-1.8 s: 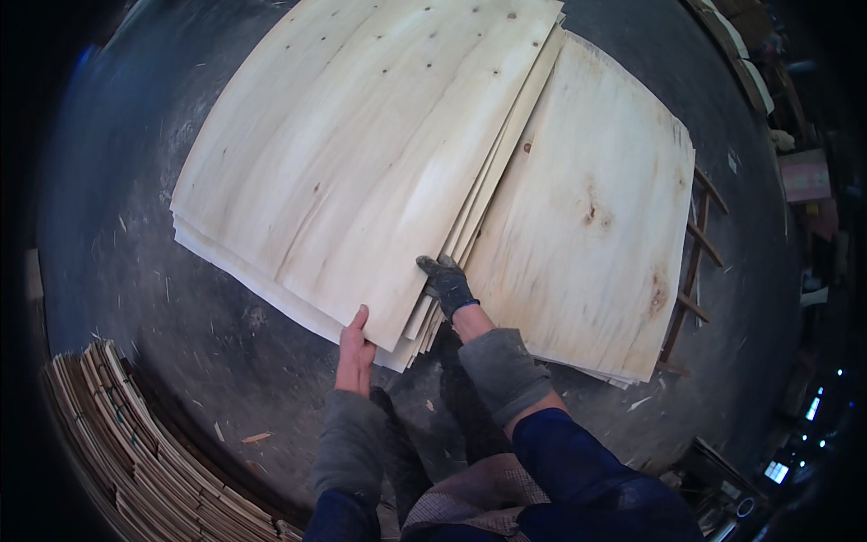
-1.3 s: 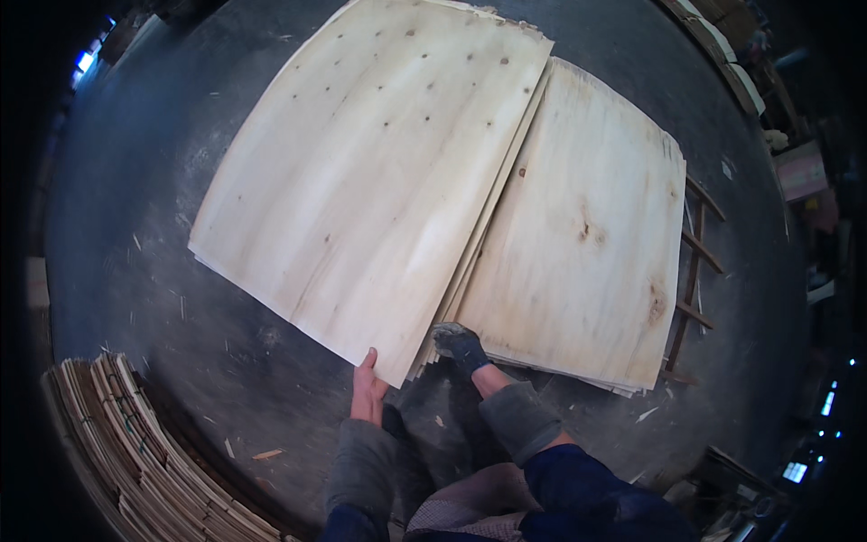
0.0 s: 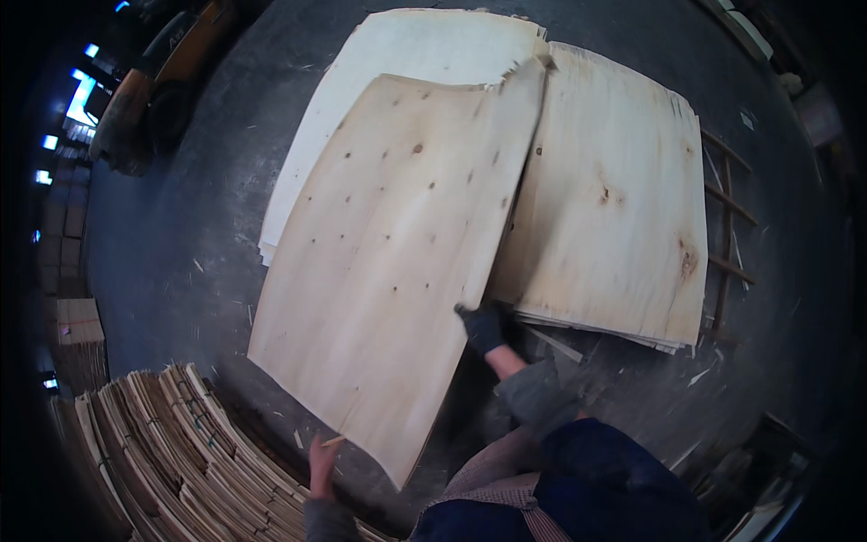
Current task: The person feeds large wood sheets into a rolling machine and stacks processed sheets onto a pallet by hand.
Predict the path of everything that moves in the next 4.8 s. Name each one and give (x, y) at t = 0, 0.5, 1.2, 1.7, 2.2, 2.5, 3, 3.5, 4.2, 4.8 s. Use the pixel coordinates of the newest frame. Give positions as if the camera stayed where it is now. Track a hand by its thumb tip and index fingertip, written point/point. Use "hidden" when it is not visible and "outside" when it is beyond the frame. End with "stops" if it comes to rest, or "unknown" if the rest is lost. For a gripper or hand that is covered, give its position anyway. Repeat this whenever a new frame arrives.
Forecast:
tan veneer sheet with ragged edge: (393, 257) (312, 279) hidden outside outside outside (300, 399) stops
bunch of smooth pale veneer sheets: (413, 49) (413, 49) (413, 49) (413, 49) (413, 49) (413, 49) (413, 49) (413, 49) (443, 109) (423, 138)
left hand: (343, 443)/(327, 431) (330, 345)/(322, 322) unknown
right hand: (456, 305)/(468, 307) (312, 434)/(315, 403) (361, 467)/(412, 375) (306, 530)/(308, 489) outside/(260, 538) (309, 510)/(318, 503) (509, 390)/(508, 397) (510, 316)/(508, 315) (433, 282)/(448, 265) (496, 278)/(493, 278)

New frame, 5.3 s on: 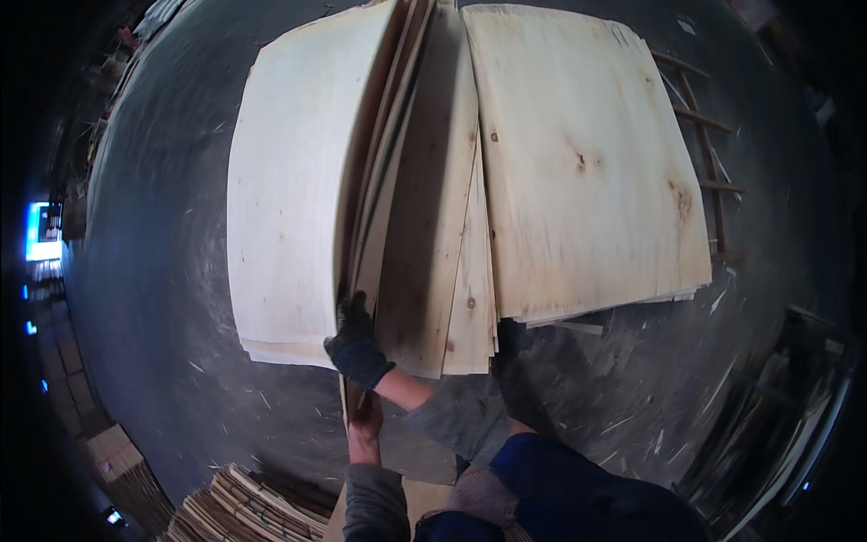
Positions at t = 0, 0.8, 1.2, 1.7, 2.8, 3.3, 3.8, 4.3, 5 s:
bunch of smooth pale veneer sheets: (305, 190) (323, 218) (305, 203) (360, 228) (403, 311) (403, 316) outside outside hidden
left hand: (359, 391)/(362, 379) (384, 384)/(397, 371) (361, 394)/(368, 379) (417, 373)/(426, 363) (337, 396)/(328, 393) (328, 418)/(329, 409) outside outside unknown
right hand: (333, 336)/(349, 289) (395, 320)/(413, 290) (355, 339)/(365, 299) (455, 316)/(463, 303) (626, 390)/(628, 380) (623, 381)/(623, 374) (697, 504)/(695, 484) outside unknown

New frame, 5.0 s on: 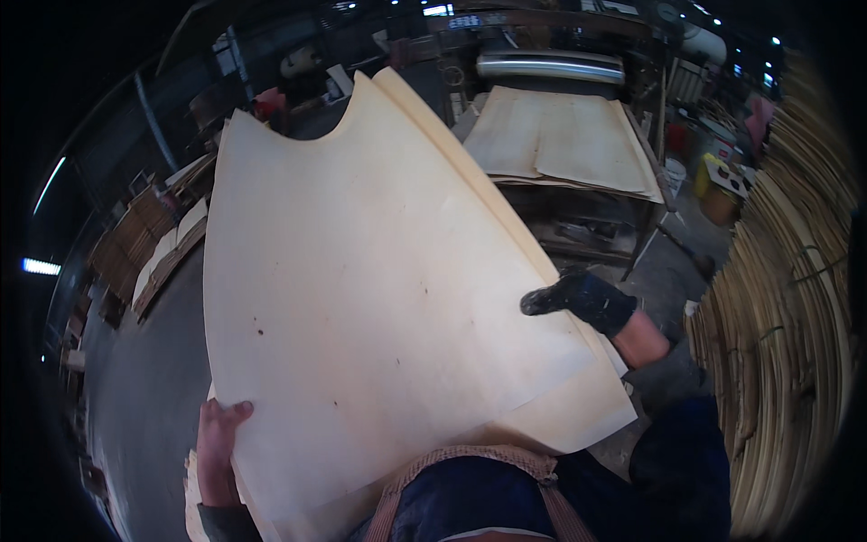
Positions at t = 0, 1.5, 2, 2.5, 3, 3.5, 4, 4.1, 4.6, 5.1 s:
bunch of smooth pale veneer sheets: (379, 305) (519, 147) (502, 150) (470, 162) hidden hidden hidden hidden hidden hidden
left hand: (244, 411)/(248, 404) (443, 189)/(437, 177) (465, 173)/(456, 165) (431, 413)/(424, 417) outside outside outside outside outside outside
right hand: (538, 305)/(527, 303) (628, 220)/(635, 224) (607, 175)/(618, 170) (463, 241)/(452, 238) (341, 426)/(334, 432) (297, 506)/(298, 507) outside outside/(317, 540) (311, 541)/(316, 534) outside

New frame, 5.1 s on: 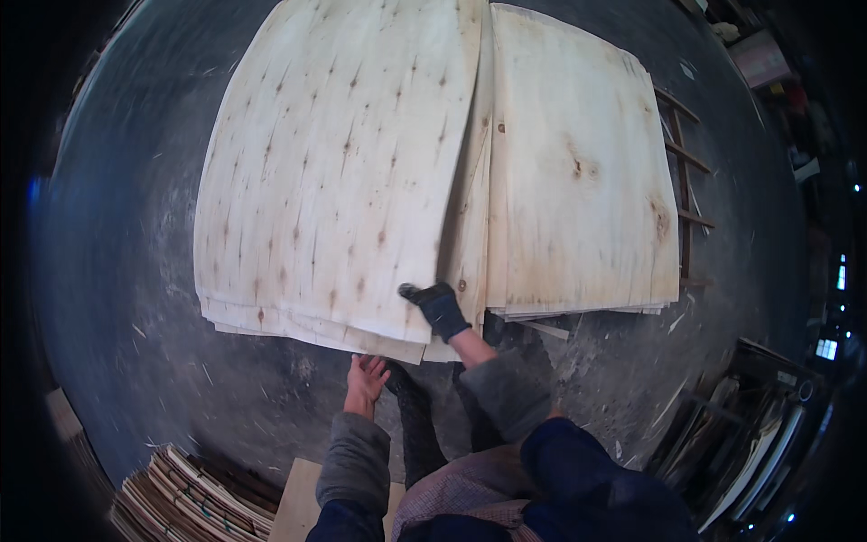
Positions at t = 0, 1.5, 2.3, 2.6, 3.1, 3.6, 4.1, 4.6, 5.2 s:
bunch of veneer sheets with streaky knots: (339, 163) (360, 204) (353, 221) (351, 216) (367, 225) (372, 256) (411, 395) (672, 465) (766, 464)
left hand: (358, 355)/(369, 353) (368, 420)/(378, 411) (404, 372)/(412, 367) (400, 380)/(409, 371) (384, 424)/(390, 414) (413, 453)/(430, 436) (421, 516)/(424, 495) (530, 538)/(531, 524) (706, 474)/(706, 467)
right hand: (407, 295)/(406, 288) (440, 411)/(435, 403) (464, 315)/(476, 295) (465, 322)/(483, 299) (456, 345)/(451, 338) (486, 366)/(486, 354) (575, 534)/(570, 522) outside outside

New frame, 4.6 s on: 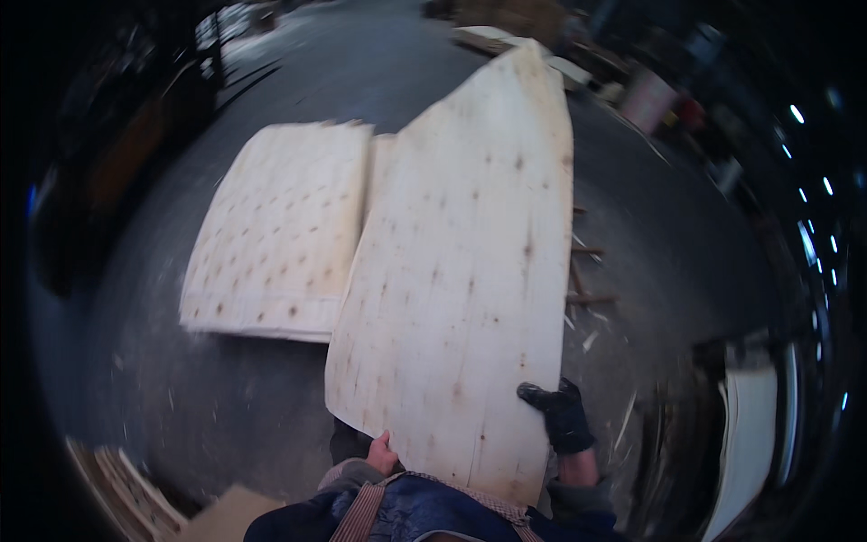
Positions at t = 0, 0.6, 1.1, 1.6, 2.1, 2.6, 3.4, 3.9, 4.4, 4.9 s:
bunch of veneer sheets with streaky knots: (461, 278) (712, 345) (738, 419) (741, 437) (731, 430) (731, 430) hidden hidden hidden hidden
spotted veneer sheet with torn edge: (278, 224) (278, 224) (278, 224) (278, 224) (278, 224) (278, 224) (278, 224) (278, 224) (286, 167) (279, 142)
left hand: (412, 447)/(411, 433) (611, 367)/(612, 366) (694, 392)/(699, 385) (713, 434)/(710, 433) (686, 433)/(682, 431) (498, 497)/(487, 490) (358, 327)/(363, 327) (340, 298)/(344, 305) (325, 274)/(332, 274) (241, 180)/(242, 184)
right hand: (531, 389)/(529, 380) (726, 443)/(729, 435) (733, 485)/(729, 484) (720, 514)/(716, 518) (720, 494)/(724, 496) (632, 389)/(628, 375) (498, 327)/(493, 322) (510, 339)/(506, 338) (434, 314)/(431, 313) (389, 303)/(389, 301)

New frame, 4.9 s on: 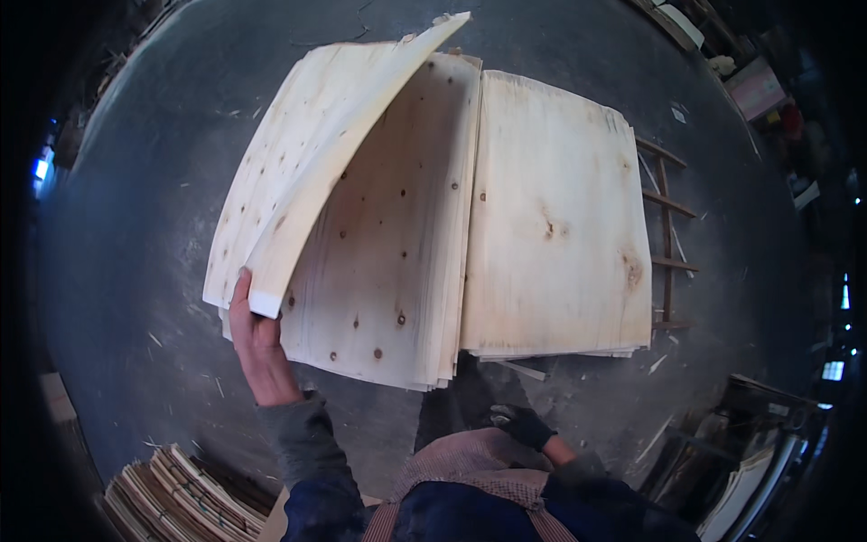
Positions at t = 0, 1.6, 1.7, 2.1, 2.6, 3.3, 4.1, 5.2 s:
spotted veneer sheet with torn edge: (305, 169) (243, 403) (222, 419) outside outside outside stops
veneer sheet with dark knots and gray streaks: (379, 244) (379, 244) (379, 244) (379, 244) (379, 244) (379, 244) (330, 234) (359, 238)
left hand: (244, 274)/(249, 260) (412, 528)/(375, 527) (400, 532)/(363, 534) outside outside outside (358, 417)/(360, 411) (347, 376)/(356, 376)
right hand: (497, 421)/(495, 410) (264, 499)/(260, 485) (262, 518)/(255, 508) outside outside (450, 419)/(449, 408) (391, 363)/(398, 362) (431, 361)/(459, 345)

